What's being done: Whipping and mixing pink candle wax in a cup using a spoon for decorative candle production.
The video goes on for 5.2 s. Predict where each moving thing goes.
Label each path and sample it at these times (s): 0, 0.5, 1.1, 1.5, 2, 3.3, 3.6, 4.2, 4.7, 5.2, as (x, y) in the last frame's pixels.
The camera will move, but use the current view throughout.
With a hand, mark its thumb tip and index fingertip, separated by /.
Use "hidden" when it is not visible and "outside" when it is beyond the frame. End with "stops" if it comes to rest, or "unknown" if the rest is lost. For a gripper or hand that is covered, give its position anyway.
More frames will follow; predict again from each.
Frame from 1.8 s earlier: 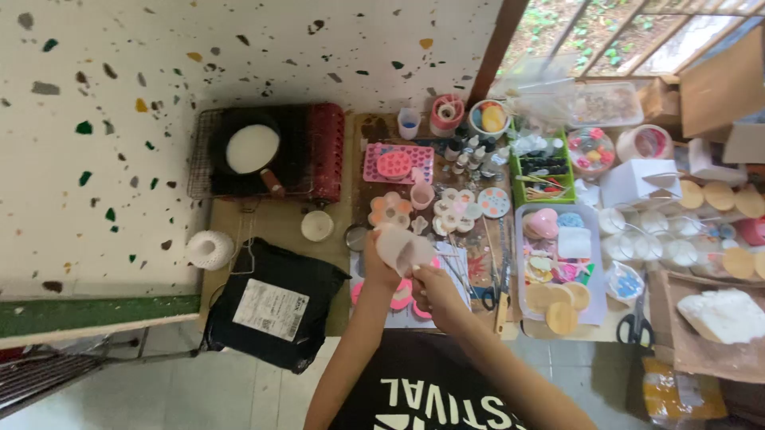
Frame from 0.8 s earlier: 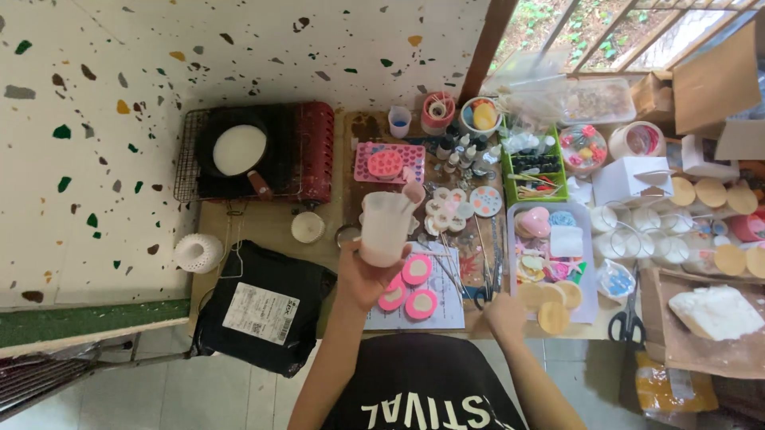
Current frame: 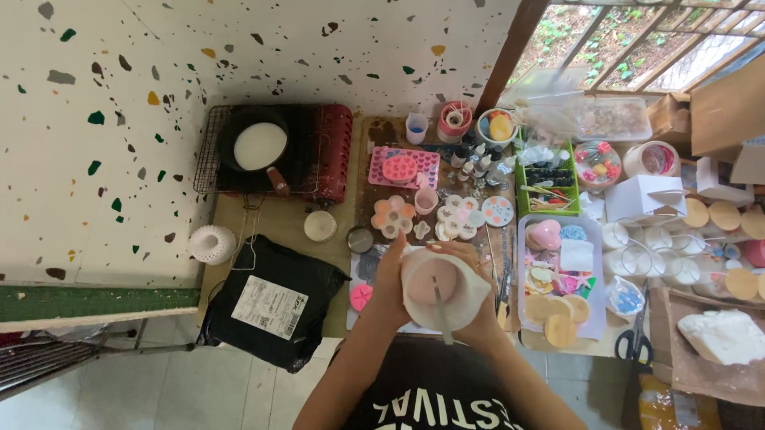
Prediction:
translucent plastic cup of pink wax: (442, 288) (443, 281) (455, 292) (458, 288) (458, 306) (483, 290) (451, 236) (457, 250) (445, 241) (438, 245)
metal stirring spoon: (442, 312) (432, 298) (431, 292) (436, 278) (439, 296) (497, 273) (471, 212) (451, 200) (433, 189) (419, 187)
left hand: (401, 240)/(439, 255) (395, 221)/(454, 248) (411, 230)/(459, 250) (412, 237)/(459, 246) (424, 234)/(469, 258) (429, 231)/(465, 246) (473, 268)/(461, 234) (453, 282)/(462, 238) (438, 254)/(445, 225) (444, 286)/(451, 240)
right hand: (415, 305)/(436, 254) (423, 311)/(434, 255) (433, 300)/(451, 245) (430, 286)/(461, 247) (443, 292)/(464, 258) (454, 318)/(473, 265) (440, 295)/(467, 250) (454, 293)/(492, 262) (451, 292)/(486, 248) (454, 295)/(480, 246)

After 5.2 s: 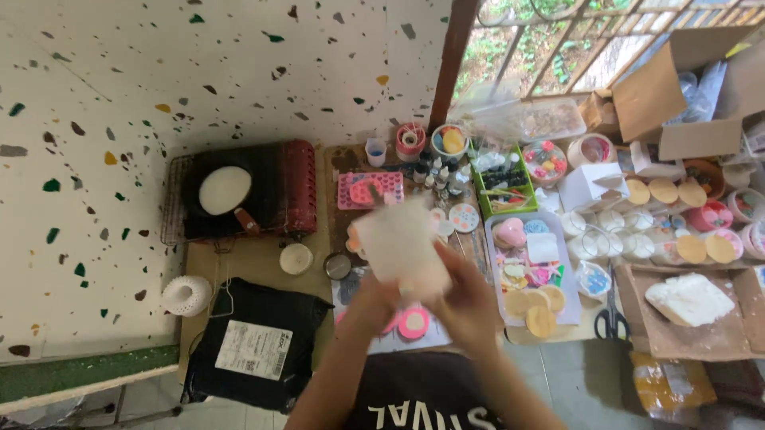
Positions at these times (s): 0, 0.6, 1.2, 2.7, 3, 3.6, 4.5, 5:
translucent plastic cup of pink wax: (403, 248) (359, 260) (377, 319) (332, 333) (328, 344) (334, 334) (360, 314) (456, 341)
metal stirring spoon: (375, 196) (339, 231) hidden (310, 309) (304, 319) (317, 307) (406, 330) (469, 347)
knife with wooden handle: hidden (478, 302) hidden hidden hidden (299, 315) (313, 297) (425, 277)
long thin metal spoon: hidden (427, 279) (427, 279) (427, 279) (420, 277) (411, 275) (452, 260) (453, 253)
left hand: (414, 287)/(416, 241) (371, 269)/(367, 249) (376, 339)/(383, 309) (337, 347)/(336, 329) (332, 360)/(330, 339) (335, 348)/(338, 328) (371, 329)/(367, 303) (440, 377)/(461, 341)
right hand: (425, 293)/(442, 242) (475, 321)/(486, 318) (403, 311)/(399, 291) (455, 266)/(462, 264) (412, 274)/(415, 267) (426, 295)/(430, 293) (452, 285)/(468, 280) (452, 356)/(445, 345)

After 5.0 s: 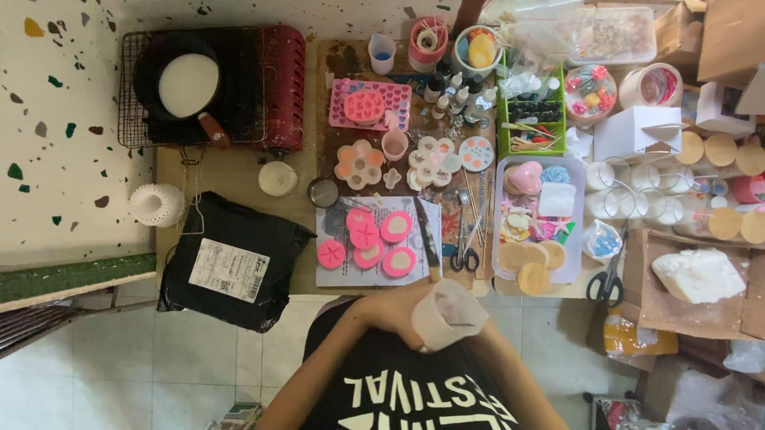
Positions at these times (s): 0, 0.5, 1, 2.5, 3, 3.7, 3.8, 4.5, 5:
translucent plastic cup of pink wax: (447, 315) (471, 287) (438, 240) stops
knife with wooden handle: (427, 239) (450, 248) (471, 256) (440, 242) (440, 241) (442, 240) (439, 243) (437, 243) (446, 248)
left hand: (423, 352)/(452, 313) (457, 322)/(465, 263) (439, 253)/(429, 221) (436, 247)/(431, 224) stops
right hand: (440, 313)/(435, 300) (511, 272)/(492, 266) (496, 289)/(501, 273) (453, 251)/(450, 251) (450, 248)/(448, 248) (453, 253)/(450, 256) (450, 254)/(447, 256) (447, 256)/(447, 259) (460, 257)/(455, 254)

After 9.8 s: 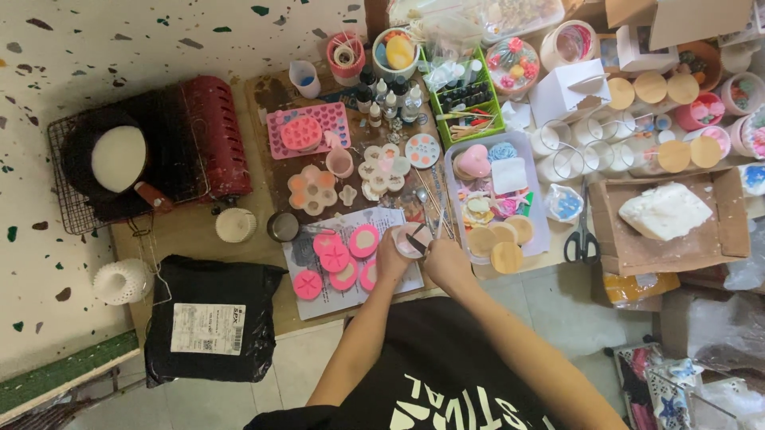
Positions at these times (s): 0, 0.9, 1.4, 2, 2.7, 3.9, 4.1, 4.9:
metal stirring spoon: hidden (409, 232) (413, 250) (409, 247) hidden (407, 243) stops
left hand: (422, 252)/(405, 231) (420, 252)/(397, 238) (419, 268)/(407, 229) (420, 258)/(407, 231) (421, 260)/(407, 231) (421, 248)/(410, 230) stops
right hand: (429, 252)/(430, 255) (435, 260)/(432, 263) (428, 282)/(429, 277) (429, 262)/(430, 266) (436, 260)/(428, 257) (435, 253)/(436, 253) (434, 253)/(438, 246) (437, 255)/(432, 256)

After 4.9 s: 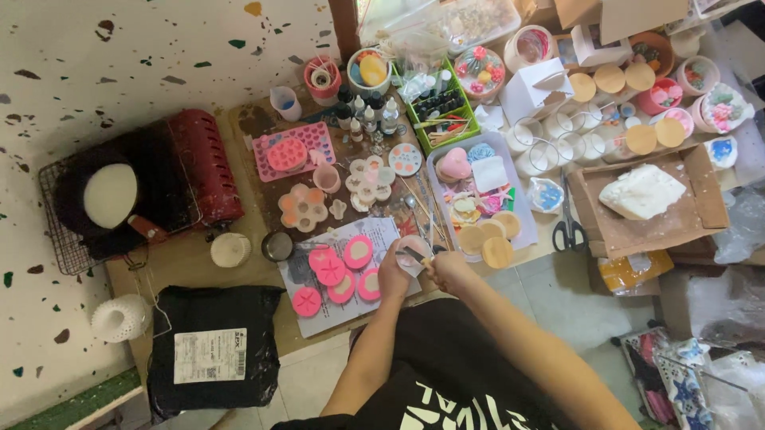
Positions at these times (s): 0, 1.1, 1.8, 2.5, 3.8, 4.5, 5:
right hand: (433, 264)/(428, 266) (426, 268)/(430, 270) (423, 263)/(426, 266) (418, 268)/(420, 263) (427, 250)/(427, 251) (428, 252)/(439, 257) (436, 252)/(434, 261)

